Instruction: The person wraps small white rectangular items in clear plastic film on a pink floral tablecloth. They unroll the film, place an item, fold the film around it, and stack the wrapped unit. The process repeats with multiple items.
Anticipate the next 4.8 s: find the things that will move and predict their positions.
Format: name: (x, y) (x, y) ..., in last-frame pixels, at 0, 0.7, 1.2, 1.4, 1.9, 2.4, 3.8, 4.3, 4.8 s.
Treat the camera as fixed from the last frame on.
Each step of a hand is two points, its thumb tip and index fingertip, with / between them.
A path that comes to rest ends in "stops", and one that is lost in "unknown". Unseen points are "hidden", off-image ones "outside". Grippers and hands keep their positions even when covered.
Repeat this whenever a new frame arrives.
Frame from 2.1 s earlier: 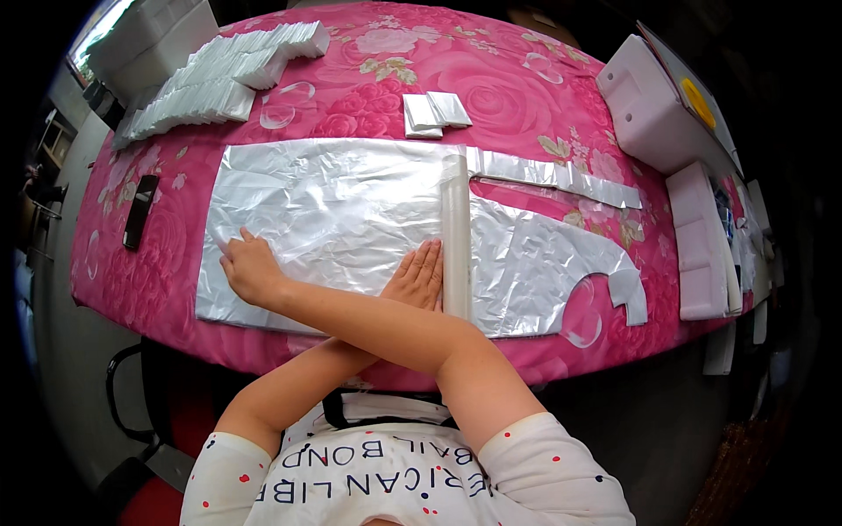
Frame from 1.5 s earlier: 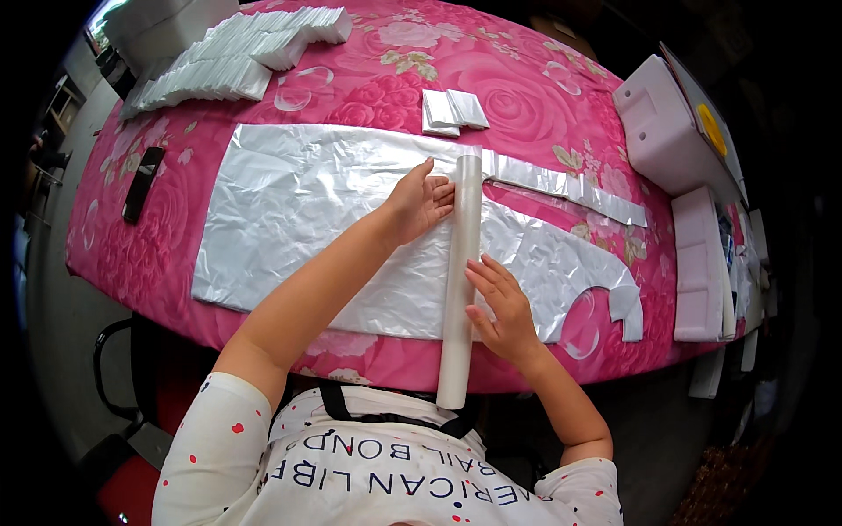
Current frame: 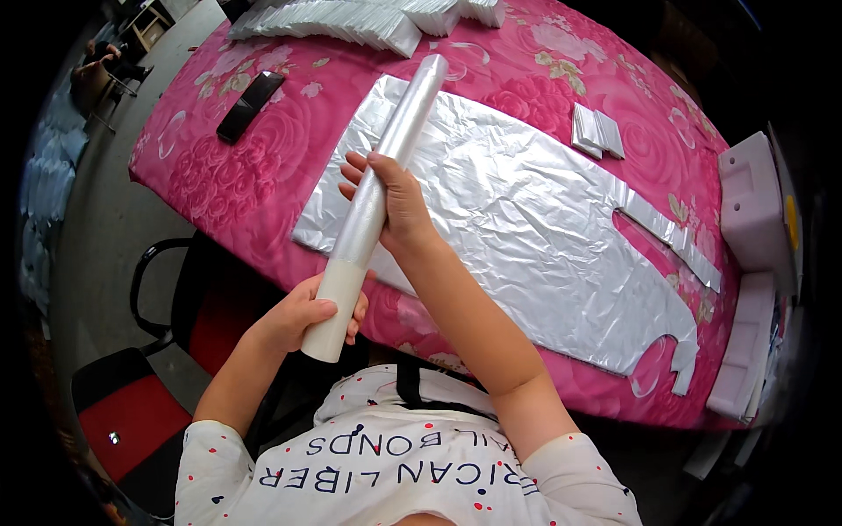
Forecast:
off-white rolling tube: (370, 204) (516, 235) (489, 282) (450, 314) (434, 322) (484, 338) (613, 267) (565, 201) (567, 202)
thin translucent plastic apron: (385, 164) (542, 216) (509, 274) (490, 291) (506, 278) (559, 269) (533, 272) (523, 283) (528, 299)
left hand: (339, 308)/(371, 279) (467, 366)/(472, 344) (436, 330)/(433, 335) (416, 359)/(408, 361) (398, 369)/(396, 365) (407, 345)/(419, 312) (474, 376)/(515, 336) (475, 387)/(513, 363) (479, 372)/(509, 365)
right hand: (370, 154)/(376, 147) (529, 230)/(501, 192) (553, 222)/(545, 214) (597, 216)/(589, 212) (605, 222)/(599, 226) (642, 224)/(637, 226) (615, 297)/(632, 278) (573, 219)/(584, 196) (524, 350)/(513, 312)

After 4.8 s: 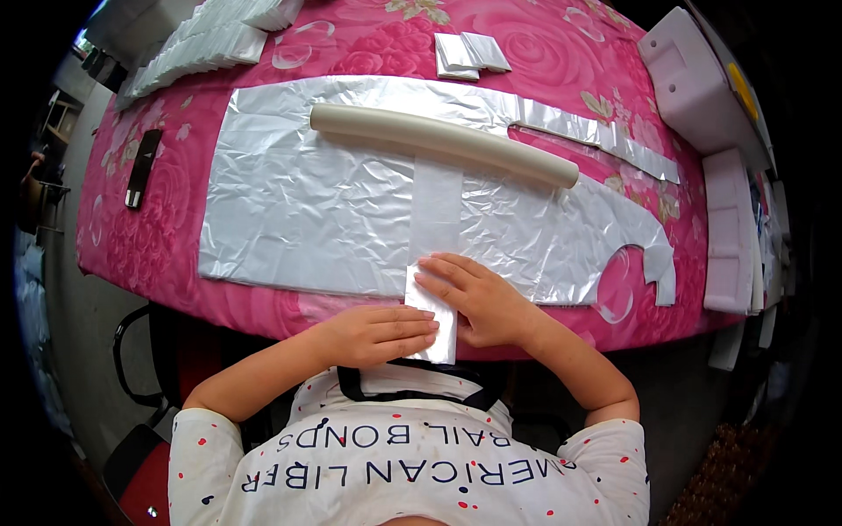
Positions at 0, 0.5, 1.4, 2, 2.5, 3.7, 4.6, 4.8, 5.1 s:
thin translucent plastic apron: (435, 256) (437, 245) (438, 213) (440, 235) (437, 262) (446, 231) (430, 233) (414, 234) (348, 305)
left hand: (406, 349)/(433, 334) (418, 292)/(426, 246) (432, 267)/(433, 220) (419, 287)/(439, 263) (408, 300)/(430, 277) (446, 257)/(435, 190) (416, 292)/(401, 234) (336, 329)/(349, 322) (308, 342)/(316, 345)
right hand: (455, 311)/(421, 275) (457, 270)/(455, 260) (451, 249)/(451, 215) (465, 260)/(448, 248) (462, 289)/(445, 277) (455, 234)/(464, 252) (436, 239)/(446, 206) (369, 240)/(382, 188) (283, 332)/(278, 286)

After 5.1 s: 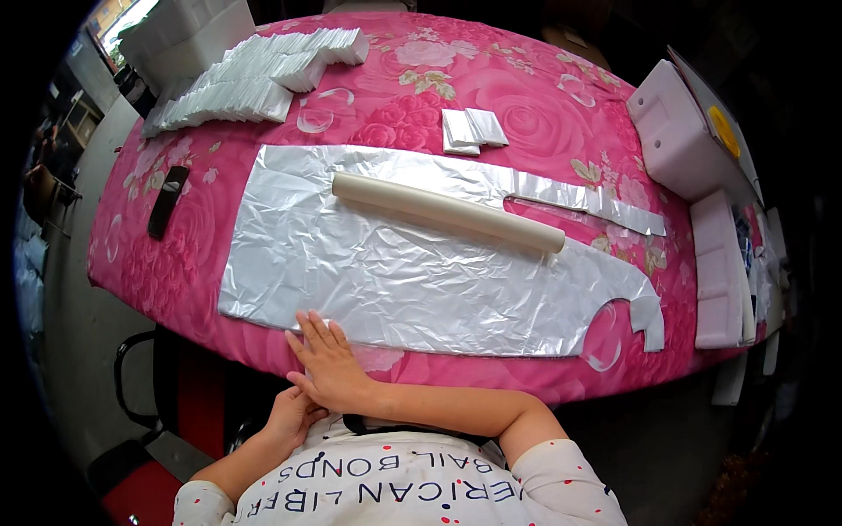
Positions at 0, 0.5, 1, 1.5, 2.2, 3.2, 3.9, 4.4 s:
off-white rolling tube: (450, 210) (450, 210) (450, 210) (448, 210) (469, 284) hidden (480, 294) (480, 296)
thin translucent plastic apron: (358, 352) (381, 296) (502, 125) stops
thin translucent plastic apron: (408, 260) (408, 260) (408, 260) (408, 260) (408, 260) (408, 260) (476, 270) (466, 269)
left hand: (316, 385)/(323, 388) (330, 371)/(331, 361) (340, 376)/(344, 359) (356, 366)/(361, 345) (475, 343)/(484, 287) unknown
right hand: (295, 372)/(293, 330) (398, 284)/(402, 278) (511, 129)/(514, 134) (499, 214)/(503, 202) (577, 292)/(585, 267) (631, 296)/(646, 289) (650, 309)/(654, 307) (619, 307)/(624, 308)

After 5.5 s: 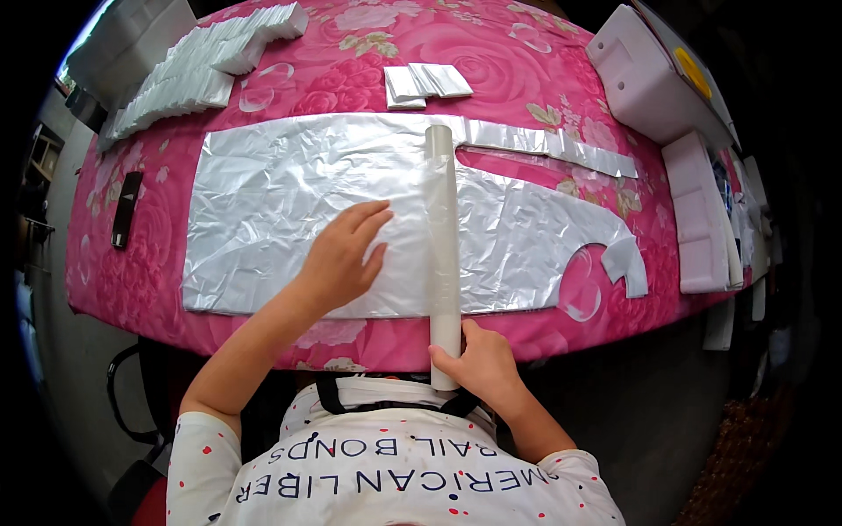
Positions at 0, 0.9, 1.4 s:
thin translucent plastic apron: (401, 224) (375, 210) (377, 208)
left hand: (377, 247)/(388, 212) (423, 264)/(426, 217) (426, 266)/(426, 218)
right hand: (430, 349)/(459, 337) (528, 112)/(517, 107) (618, 91)/(601, 77)

